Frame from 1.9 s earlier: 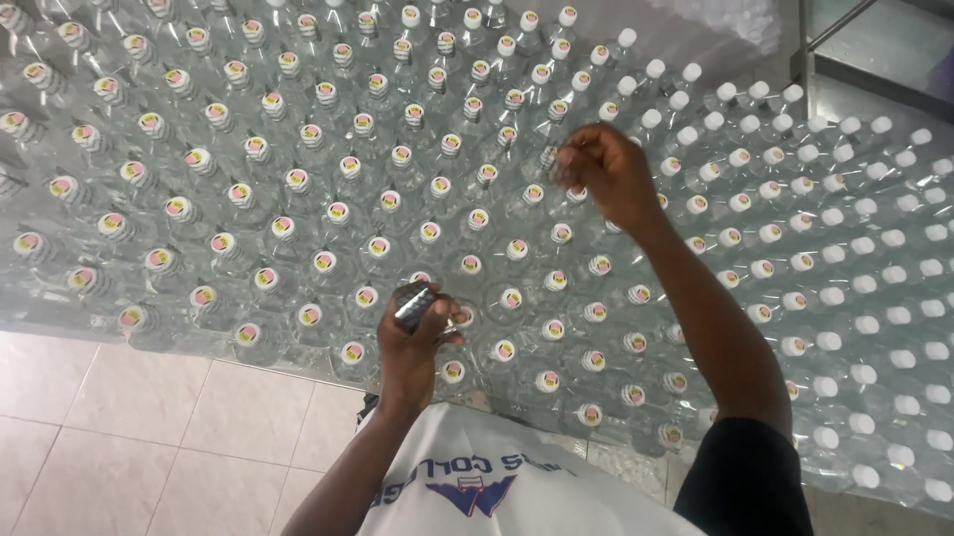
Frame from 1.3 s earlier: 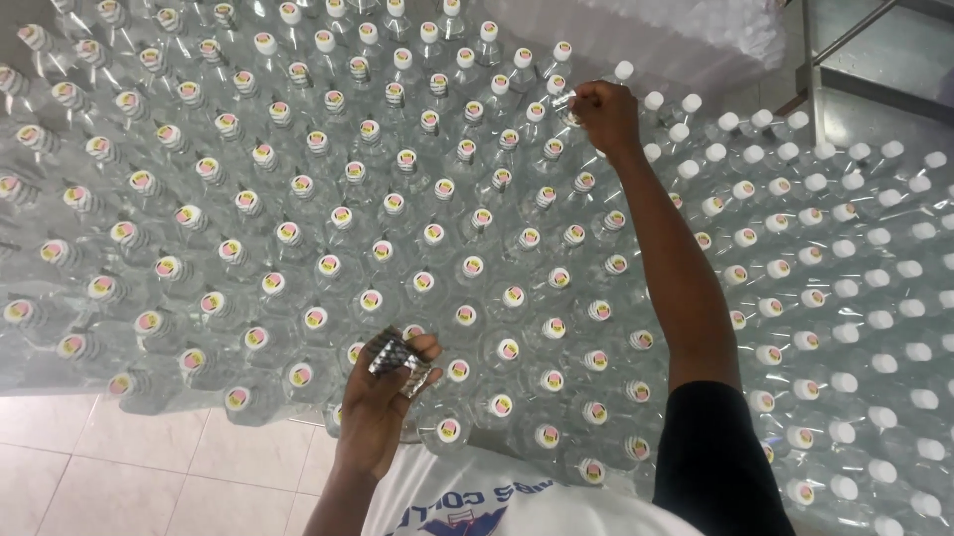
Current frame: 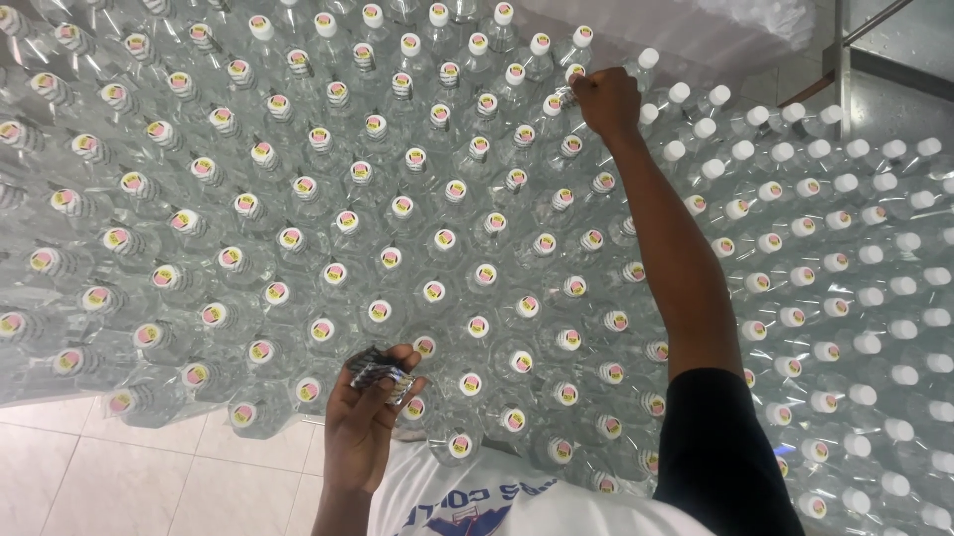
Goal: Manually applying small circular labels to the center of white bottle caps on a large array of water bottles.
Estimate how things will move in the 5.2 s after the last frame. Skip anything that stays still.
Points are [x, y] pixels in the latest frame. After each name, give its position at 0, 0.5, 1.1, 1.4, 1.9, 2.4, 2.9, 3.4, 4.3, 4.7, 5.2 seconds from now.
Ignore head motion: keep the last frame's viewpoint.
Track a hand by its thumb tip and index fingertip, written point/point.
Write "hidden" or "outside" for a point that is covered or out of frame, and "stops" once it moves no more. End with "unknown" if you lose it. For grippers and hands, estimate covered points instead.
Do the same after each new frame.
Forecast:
stack of clear printed seal sleeves: [379, 372] [379, 373] [374, 372] [378, 374] [428, 347] [465, 370] [398, 392] [384, 392] [412, 384] [464, 388] [458, 391]
clear seal sleeve: [568, 94] [567, 92] [548, 104] [530, 133] [530, 133] hidden hidden hidden hidden hidden hidden
clear seal sleeve: hidden hidden hidden hidden hidden [500, 363] [685, 171] [655, 145] [629, 147] hidden hidden
clear seal sleeve: hidden hidden hidden hidden hidden hidden hidden hidden hidden [496, 378] [604, 215]
left hand: [387, 381]/[385, 356] [386, 382]/[384, 357] [382, 382]/[380, 358] [384, 382]/[384, 358] [448, 357]/[435, 332] [486, 377]/[471, 358] [415, 399]/[399, 376] [397, 398]/[379, 378] [428, 392]/[413, 367] [491, 397]/[472, 377] [477, 399]/[460, 378]
right hand: [571, 76]/[592, 108] [578, 72]/[596, 106] [542, 106]/[562, 104] [535, 120]/[562, 97] [503, 176]/[515, 152] [504, 362]/[499, 356] [686, 158]/[713, 191] [659, 133]/[675, 165] [601, 152]/[632, 131] [497, 398]/[502, 387] [609, 206]/[605, 211]

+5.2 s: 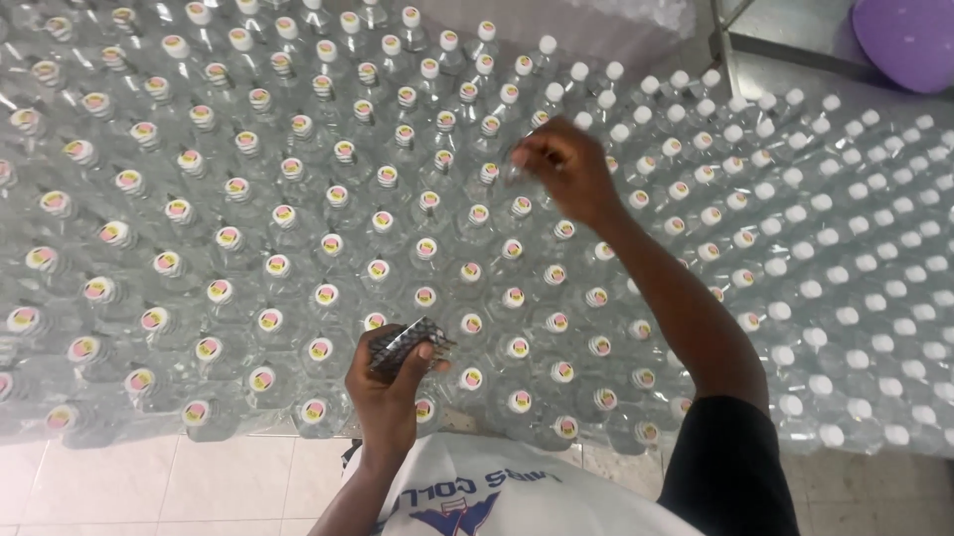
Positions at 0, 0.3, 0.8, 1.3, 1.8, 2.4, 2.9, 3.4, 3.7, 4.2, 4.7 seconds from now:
stack of clear printed seal sleeves: [408, 344] [382, 345] [366, 338] [377, 332] [413, 331] [366, 339] [344, 341] [342, 338] [340, 326] [368, 331] [311, 356]
clear seal sleeve: [516, 164] [532, 83] [508, 92] hidden hidden hidden hidden hidden hidden hidden hidden
clear seal sleeve: hidden hidden hidden hidden [439, 315] [462, 52] [438, 61] [421, 71] [394, 64] hidden hidden
clear seal sleeve: hidden hidden hidden hidden hidden hidden hidden hidden hidden [394, 305] [410, 39]
left hand: [427, 347]/[409, 334] [400, 343]/[380, 331] [385, 339]/[369, 328] [399, 329]/[380, 317] [435, 333]/[418, 322] [386, 339]/[368, 327] [360, 336]/[347, 329] [358, 333]/[347, 328] [359, 325]/[347, 316] [385, 330]/[372, 320] [324, 352]/[313, 346]
right hand: [517, 153]/[516, 161] [532, 71]/[552, 96] [508, 76]/[527, 102] [473, 97]/[483, 88] [442, 319]/[442, 311] [463, 34]/[490, 62] [435, 44]/[456, 70] [411, 65]/[440, 68] [363, 111]/[376, 106] [397, 299]/[389, 292] [404, 25]/[427, 45]

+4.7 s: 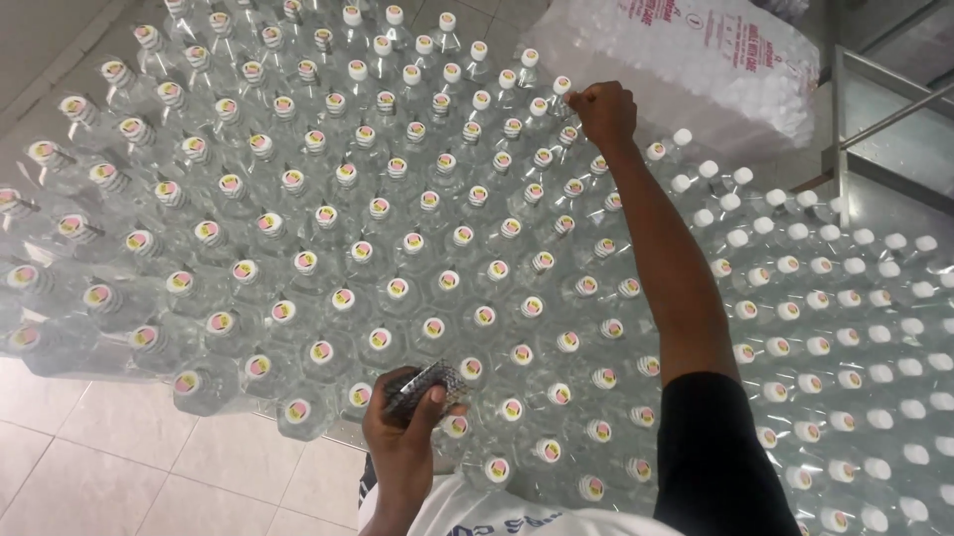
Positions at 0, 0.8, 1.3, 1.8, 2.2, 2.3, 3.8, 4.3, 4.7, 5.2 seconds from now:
stack of clear printed seal sleeves: [422, 389] [385, 381] [382, 377] [378, 378] [379, 376] [378, 376] [377, 378] [362, 385] [408, 396] [549, 507]
clear seal sleeve: [565, 106] [553, 97] [552, 94] [553, 92] [551, 91] [550, 91] [535, 108] [536, 107] [574, 116] hidden
left hand: [438, 389]/[423, 377] [399, 378]/[384, 371] [396, 376]/[381, 370] [390, 375]/[377, 370] [391, 374]/[380, 367] [391, 373]/[380, 365] [389, 374]/[377, 368] [377, 385]/[365, 377] [426, 399]/[414, 384] [574, 531]/[564, 503]
right hand: [564, 93]/[578, 114] [553, 80]/[572, 111] [553, 75]/[567, 107] [562, 69]/[570, 102] [561, 69]/[572, 104] [556, 71]/[565, 104] [523, 120]/[540, 113] [522, 115]/[545, 118] [547, 130]/[570, 100] [587, 526]/[594, 525]

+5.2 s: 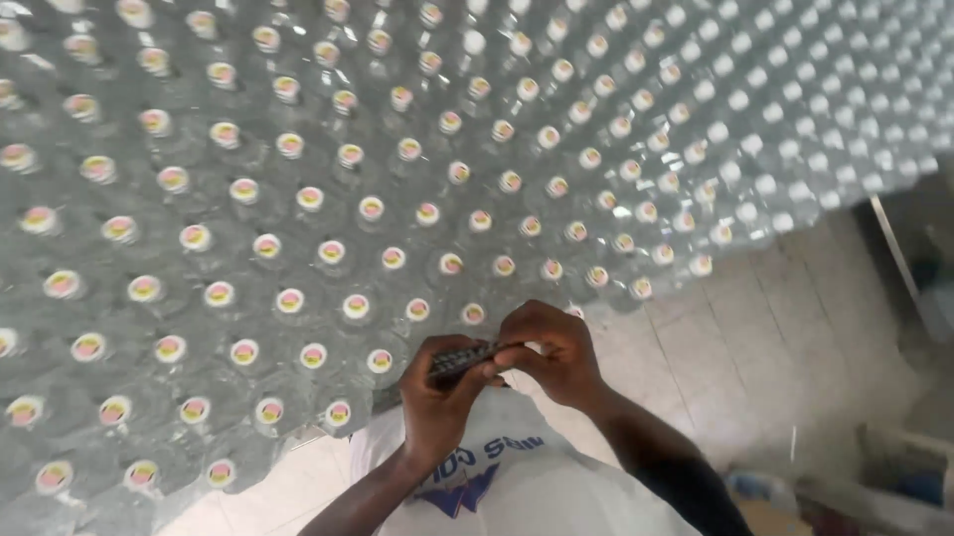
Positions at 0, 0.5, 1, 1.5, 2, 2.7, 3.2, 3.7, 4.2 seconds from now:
stack of clear printed seal sleeves: [461, 360] [601, 380] [588, 371] [595, 368] [599, 368] [675, 358] [680, 343] [675, 331] [682, 330]
clear seal sleeve: [492, 351] [703, 334] [730, 306] [715, 300] stops
clear seal sleeve: hidden hidden hidden hidden hidden [778, 336] [755, 271] [740, 271] [741, 272]
left hand: [489, 366]/[473, 350] [614, 387]/[601, 374] [601, 373]/[584, 365] [612, 371]/[594, 363] [614, 381]/[601, 369] [692, 364]/[679, 350] [694, 346]/[678, 337] [691, 336]/[677, 328] [697, 334]/[682, 326]
right hand: [492, 355]/[499, 351] [716, 332]/[717, 335] [744, 295]/[736, 313] [704, 295]/[713, 291] [691, 315]/[734, 297] [781, 330]/[772, 331] [758, 262]/[752, 279] [720, 274]/[731, 268] [718, 283]/[735, 264]

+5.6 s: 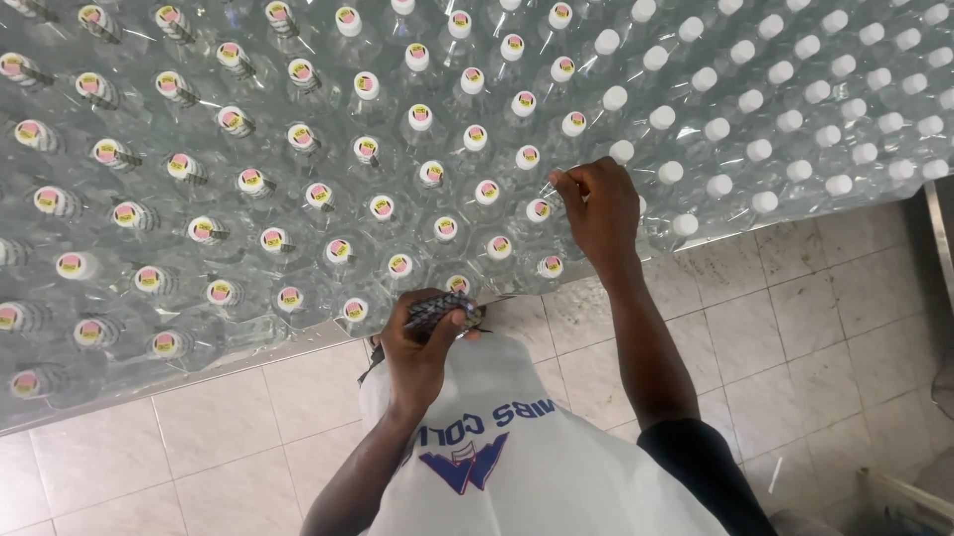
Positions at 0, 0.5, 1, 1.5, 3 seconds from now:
stack of clear printed seal sleeves: [443, 310] [440, 311] [439, 316] [478, 304] [456, 302]
clear seal sleeve: [549, 189] [534, 210] stops
clear seal sleeve: hidden hidden hidden [504, 294] [584, 172]
left hand: [458, 309]/[447, 298] [452, 310]/[444, 299] [450, 316]/[442, 305] [497, 306]/[486, 290] [474, 307]/[462, 293]
right hand: [555, 172]/[567, 187] [528, 206]/[546, 198] [530, 225]/[545, 195] [503, 308]/[508, 295] [566, 176]/[585, 172]

